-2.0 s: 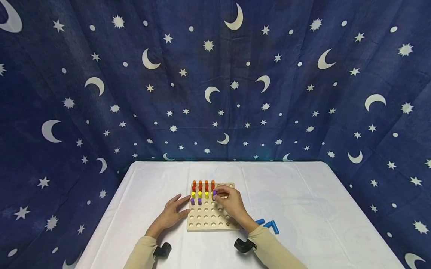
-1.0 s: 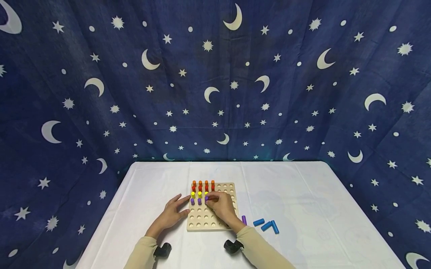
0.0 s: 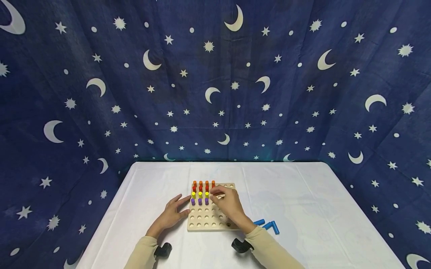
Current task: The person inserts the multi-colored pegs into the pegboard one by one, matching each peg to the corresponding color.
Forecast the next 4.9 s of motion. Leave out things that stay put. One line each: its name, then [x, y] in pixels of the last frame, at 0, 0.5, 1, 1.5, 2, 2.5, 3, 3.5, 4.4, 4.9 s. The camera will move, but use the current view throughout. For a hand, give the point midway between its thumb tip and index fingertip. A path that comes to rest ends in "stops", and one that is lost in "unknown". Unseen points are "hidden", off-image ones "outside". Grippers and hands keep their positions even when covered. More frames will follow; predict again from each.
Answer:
purple peg: [245, 221] [245, 221] [245, 221] [245, 221] [245, 222] [247, 220] [245, 206] [239, 200] [221, 197] [215, 198]
right hand: [212, 196] [226, 195] [239, 202] [244, 217] [246, 223] [247, 219] [246, 207] [238, 202] [221, 199] [215, 201]

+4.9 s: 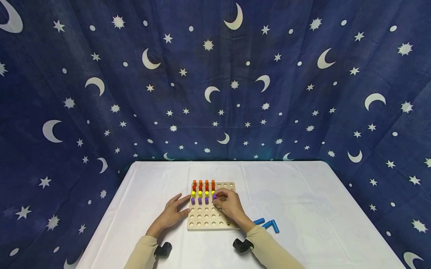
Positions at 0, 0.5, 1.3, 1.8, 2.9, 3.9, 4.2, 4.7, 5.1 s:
blue peg: [275, 226] [275, 226] [275, 226] [275, 226] [275, 226] [275, 223] [273, 216] [259, 204] [245, 197]
right hand: [215, 200] [214, 201] [218, 198] [230, 197] [268, 210] [277, 225] [276, 216] [261, 206] [247, 199]

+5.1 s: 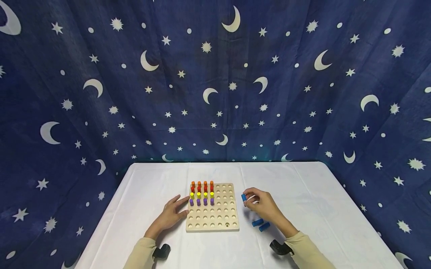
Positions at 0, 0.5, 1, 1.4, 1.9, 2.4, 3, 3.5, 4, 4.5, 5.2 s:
blue peg: [244, 198] [228, 194] [214, 194] [204, 198] [196, 203] [192, 205] [191, 206] stops
right hand: [245, 200] [228, 196] [214, 195] [204, 200] [196, 205] [192, 207] [192, 208] [192, 209] [194, 204] [207, 199] [232, 203]

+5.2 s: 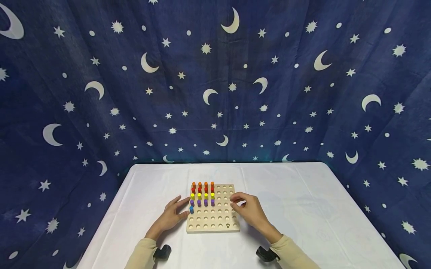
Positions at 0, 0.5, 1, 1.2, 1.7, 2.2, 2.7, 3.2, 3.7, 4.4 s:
blue peg: [265, 227] [265, 227] [265, 227] [265, 227] [265, 227] [265, 227] [264, 224] [261, 210] [254, 197] [236, 198]
blue peg: [258, 223] [258, 223] [258, 223] [258, 223] [258, 223] [258, 223] [256, 221] [252, 213] stops
right hand: [232, 204] [246, 207] [259, 214] [264, 217] [269, 225] [270, 228] [268, 224] [265, 209] [257, 196] [236, 197]

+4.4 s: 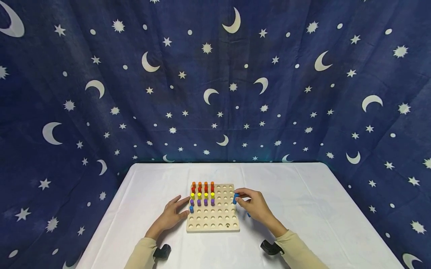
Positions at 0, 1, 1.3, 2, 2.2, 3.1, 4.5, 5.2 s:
blue peg: [236, 198] [213, 203] [206, 203] [199, 206] [199, 207] stops
right hand: [236, 197] [212, 203] [207, 203] [199, 207] [198, 208] [205, 204] [236, 204] [254, 210]

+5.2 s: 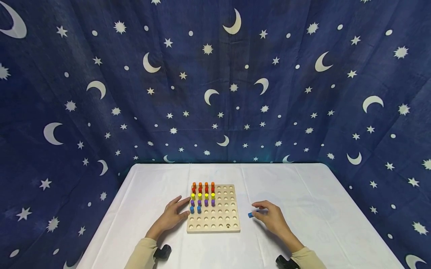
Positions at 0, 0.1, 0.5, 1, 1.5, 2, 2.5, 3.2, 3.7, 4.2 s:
blue peg: [252, 214] [252, 214] [252, 214] [253, 214] [254, 212] [254, 208] [249, 204] [235, 201] [223, 202] [212, 203]
right hand: [254, 210] [256, 211] [260, 214] [260, 216] [260, 214] [257, 205] [251, 203] [235, 202] [223, 202] [212, 204]

